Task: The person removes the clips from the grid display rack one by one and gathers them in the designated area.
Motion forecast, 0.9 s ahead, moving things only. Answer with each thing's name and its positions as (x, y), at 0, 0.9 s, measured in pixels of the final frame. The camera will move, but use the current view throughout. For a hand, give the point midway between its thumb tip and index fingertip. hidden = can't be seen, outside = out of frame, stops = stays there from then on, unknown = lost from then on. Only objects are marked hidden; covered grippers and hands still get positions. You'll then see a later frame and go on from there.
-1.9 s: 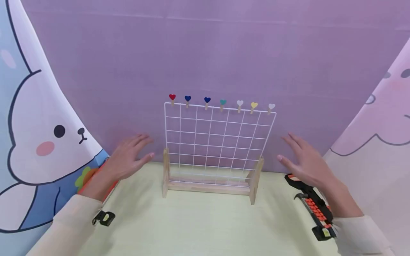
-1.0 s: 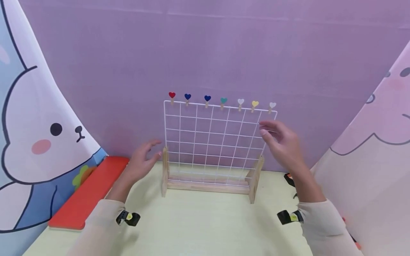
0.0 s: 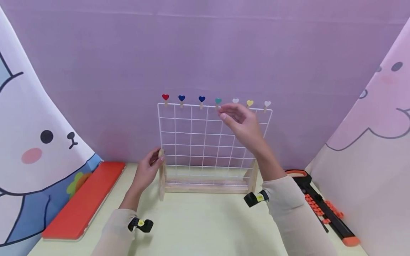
right hand: (220, 112) (195, 97)

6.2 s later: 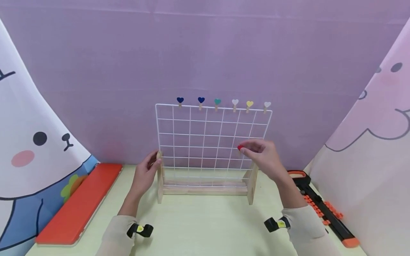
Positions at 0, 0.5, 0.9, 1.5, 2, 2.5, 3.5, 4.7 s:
red heart clip: (240, 149) (251, 165) (258, 176) (260, 189) (258, 196) stops
right hand: (239, 149) (250, 165) (257, 176) (260, 189) (258, 195) (257, 197) (257, 197) (265, 166)

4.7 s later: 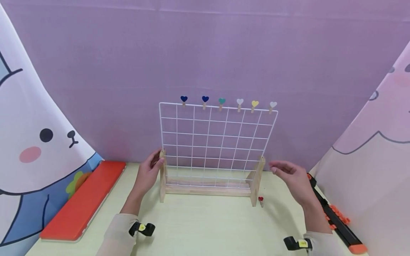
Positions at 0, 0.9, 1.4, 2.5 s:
right hand: (270, 167) (252, 132) (239, 118) (212, 84)

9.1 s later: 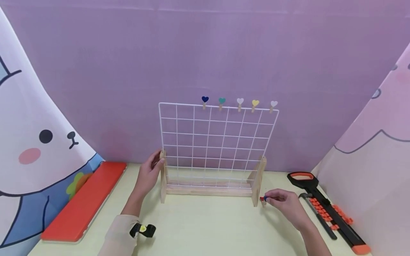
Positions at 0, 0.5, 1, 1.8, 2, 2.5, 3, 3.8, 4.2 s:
dark blue heart clip: (265, 199) (267, 211) stops
right hand: (264, 197) (265, 210) (264, 211) (264, 210) (267, 208) (270, 184) (265, 156) (248, 115) (239, 101)

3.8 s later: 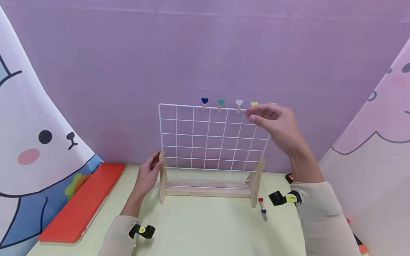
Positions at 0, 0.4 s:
right hand: (247, 116) (238, 102)

